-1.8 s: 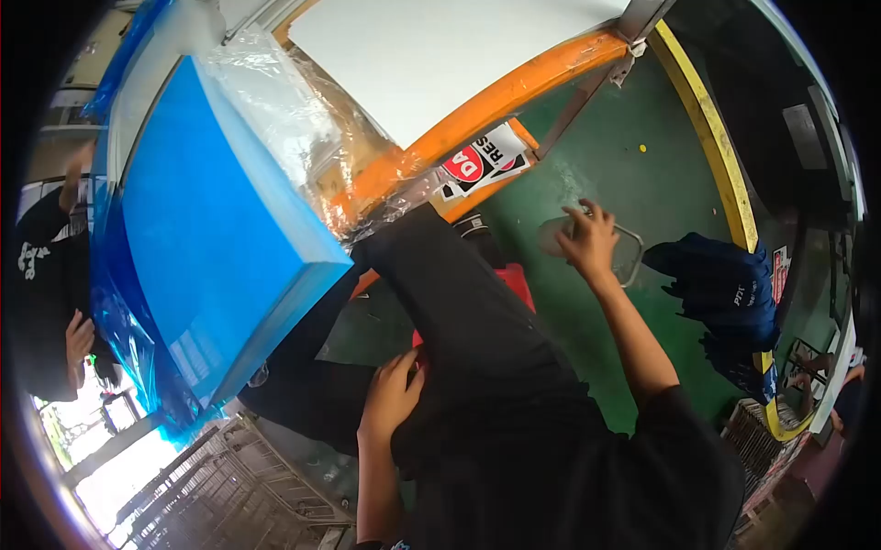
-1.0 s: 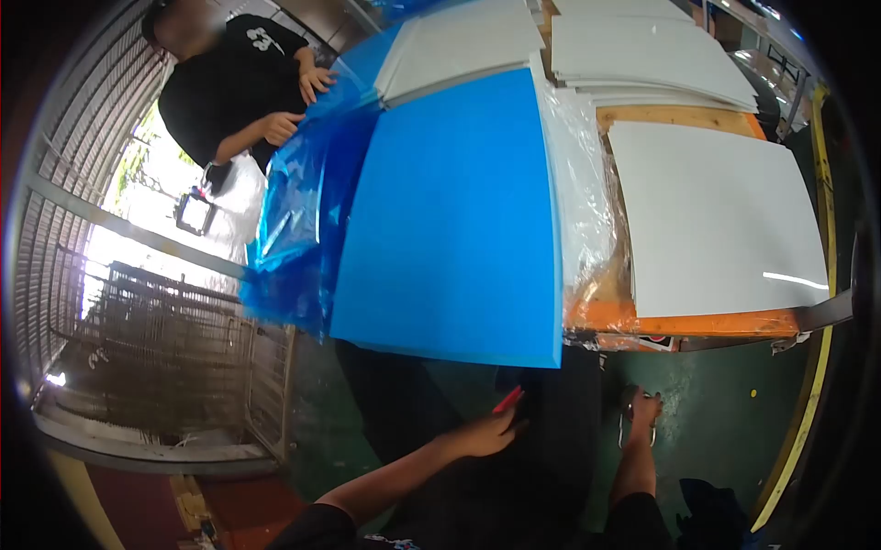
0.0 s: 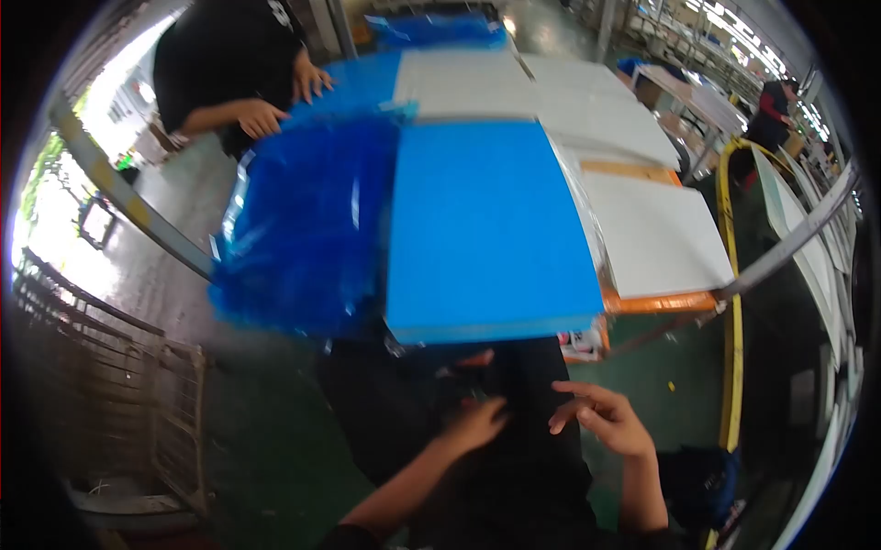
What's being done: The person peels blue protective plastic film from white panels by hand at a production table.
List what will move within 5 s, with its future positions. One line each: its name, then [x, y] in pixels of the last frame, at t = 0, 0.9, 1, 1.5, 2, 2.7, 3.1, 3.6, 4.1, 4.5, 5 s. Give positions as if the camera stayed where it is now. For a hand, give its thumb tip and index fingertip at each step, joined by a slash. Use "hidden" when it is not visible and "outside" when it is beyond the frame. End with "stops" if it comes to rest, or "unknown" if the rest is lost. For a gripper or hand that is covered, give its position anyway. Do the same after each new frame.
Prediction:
white panel: [489, 227] [489, 227] [489, 227] [484, 248] [470, 221] [449, 290] [457, 276] [464, 285] [485, 304] [442, 311] [254, 393]
blue plastic film: [489, 227] [489, 227] [489, 227] [484, 248] [470, 218] [455, 249] [460, 234] [472, 239] [565, 232] [631, 204] [443, 49]
left hand: [509, 415]/[504, 407] [524, 396]/[529, 379] [520, 375]/[527, 361] [505, 338]/[517, 329] [509, 280]/[492, 244] [444, 423]/[436, 380] [461, 434]/[450, 386] [465, 441]/[451, 385] [403, 415]/[392, 359] [297, 400]/[297, 364] [223, 487]/[215, 463]
right hand: [574, 416]/[559, 397] [526, 332]/[517, 316] [522, 336]/[518, 319] [519, 316]/[514, 309] [550, 270]/[517, 258] [517, 347]/[500, 334] [498, 363]/[472, 342] [497, 375]/[485, 339] [644, 169]/[606, 156] [749, 98]/[720, 90] outside

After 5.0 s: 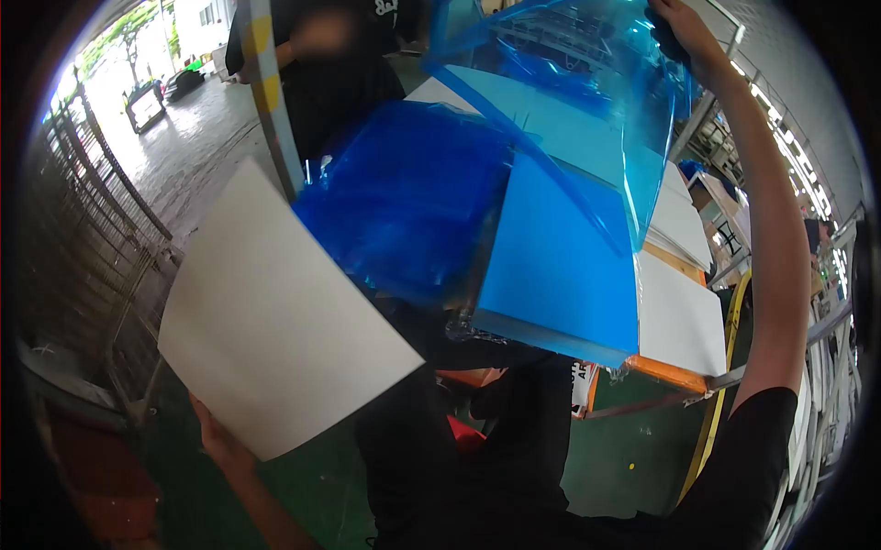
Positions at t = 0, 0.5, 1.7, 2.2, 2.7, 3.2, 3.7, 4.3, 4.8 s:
white panel: [273, 323] [244, 331] hidden [255, 321] [268, 318] [272, 291] [596, 233] [687, 312] [683, 328]
blue plastic film: [578, 103] [560, 73] hidden [423, 135] [426, 151] [418, 184] stops

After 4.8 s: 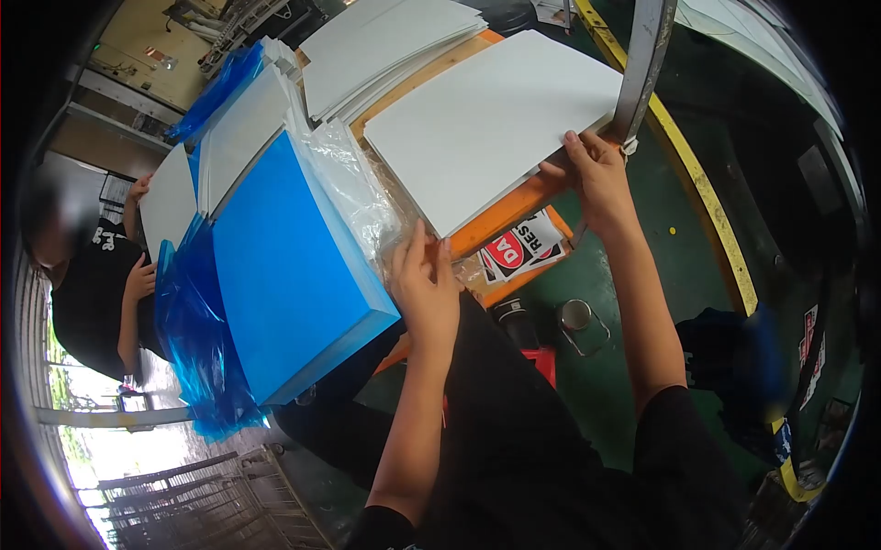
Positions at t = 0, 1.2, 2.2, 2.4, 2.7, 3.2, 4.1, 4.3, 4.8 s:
left hand: [447, 242]/[422, 221] [446, 230]/[414, 212] [357, 414]/[345, 398] [307, 440]/[296, 428] [324, 427]/[295, 413] [387, 446]/[388, 429] [286, 389]/[279, 376] [285, 390]/[279, 377] [283, 381]/[275, 377]
right hand: [567, 130]/[553, 136] [554, 144]/[566, 164] [460, 388]/[454, 369] [447, 404]/[440, 389] [449, 395]/[443, 384] [313, 410]/[297, 405] [313, 382]/[301, 380] [308, 379]/[298, 379] [298, 370]/[288, 369]

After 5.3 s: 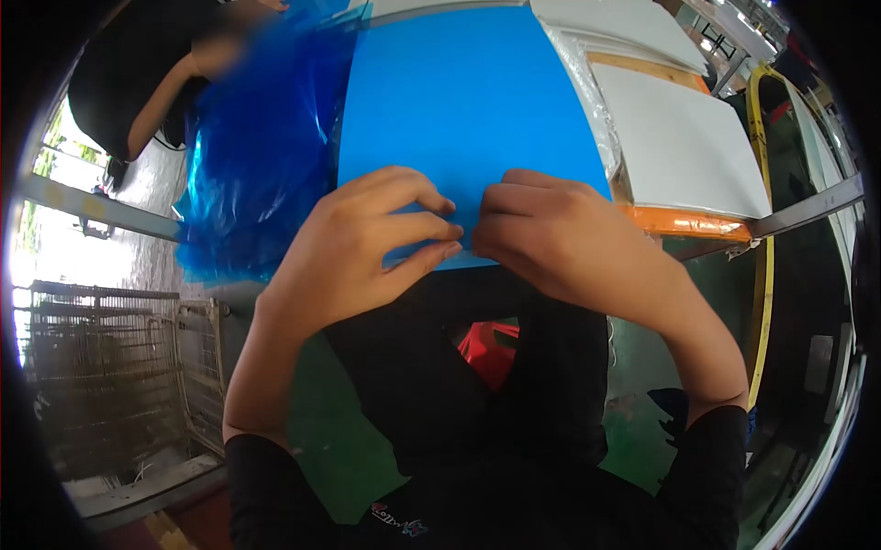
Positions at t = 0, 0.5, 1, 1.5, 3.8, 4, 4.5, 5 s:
white panel: [461, 117] [461, 117] [461, 117] [461, 117] hidden [473, 122] [472, 129] [482, 127]
blue plastic film: [461, 117] [461, 117] [461, 117] [461, 117] hidden outside [260, 93] [277, 133]
right hand: [499, 254]/[497, 242] [500, 239]/[492, 223] [527, 252]/[522, 234] [510, 253]/[503, 235] unknown

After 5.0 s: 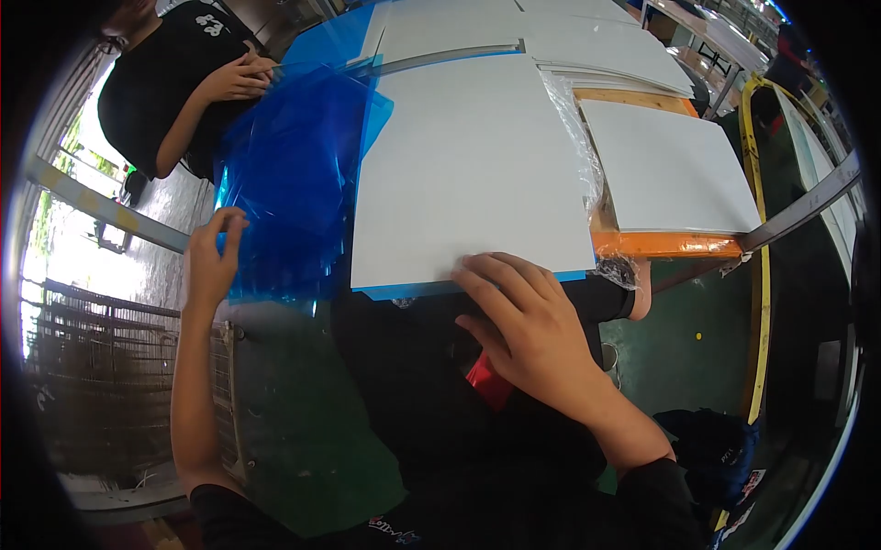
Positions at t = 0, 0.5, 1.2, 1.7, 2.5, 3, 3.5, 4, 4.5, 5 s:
white panel: [471, 172] [469, 167] [456, 167] [449, 169] [457, 168] [499, 170] [483, 173] [564, 189] [688, 147] [709, 185]
blue plastic film: [300, 172] [302, 167] [294, 164] [282, 168] [290, 185] [277, 183] [289, 187] [293, 157] [279, 171] [279, 227]
left hand: [238, 217]/[237, 215] [266, 98]/[262, 98] [234, 105]/[252, 102] [194, 111]/[218, 108] [224, 139]/[193, 140] [205, 144]/[201, 136] [217, 113]/[223, 95] [281, 115]/[261, 95] [254, 110]/[246, 95] [434, 290]/[435, 218]
right hand: [471, 321]/[467, 276] [471, 318]/[468, 278] [470, 322]/[464, 287] [468, 321]/[462, 285] [471, 322]/[465, 286] [604, 245]/[615, 258] [593, 256]/[577, 283] [607, 330]/[580, 316] [691, 245]/[673, 221] [669, 228]/[656, 229]

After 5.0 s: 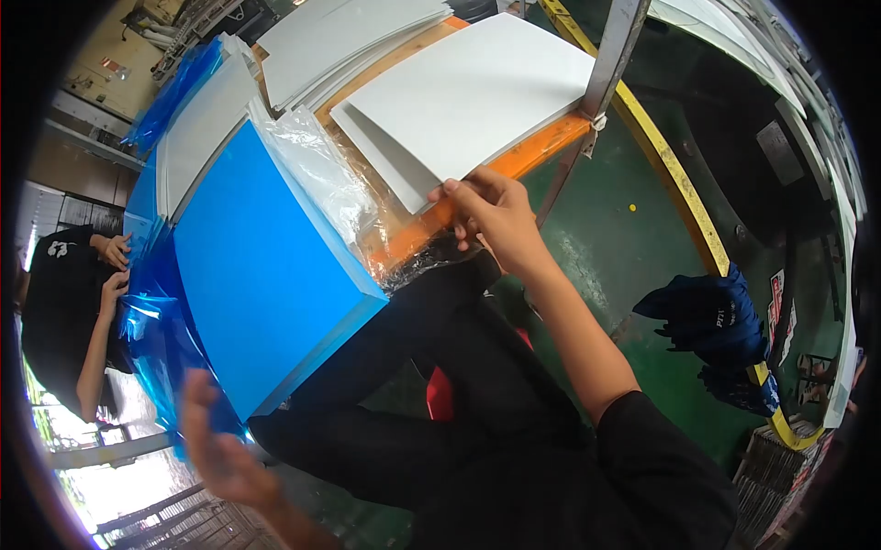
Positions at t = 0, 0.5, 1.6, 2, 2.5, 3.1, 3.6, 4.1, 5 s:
white panel: [468, 99] [463, 108] [411, 118] stops
white panel: [268, 268] [268, 268] [268, 268] [268, 268] [283, 277] [252, 281] [270, 299] [285, 360] hidden
blue plastic film: [268, 268] [268, 268] [268, 268] [268, 268] [283, 277] [248, 277] [237, 263] [287, 174] hidden
left hand: [222, 434]/[192, 391] [436, 300]/[425, 257] [311, 422]/[309, 416] [268, 389]/[259, 385] [265, 393]/[245, 384] [221, 385]/[231, 344] [275, 419]/[277, 401] [254, 506]/[238, 478] unknown
right hand: [449, 182]/[443, 189] [420, 199]/[432, 217] [330, 353]/[329, 343] [295, 368]/[277, 372] [275, 345]/[261, 355] [227, 346]/[226, 355] [211, 329]/[213, 322] [118, 105]/[132, 138] unknown

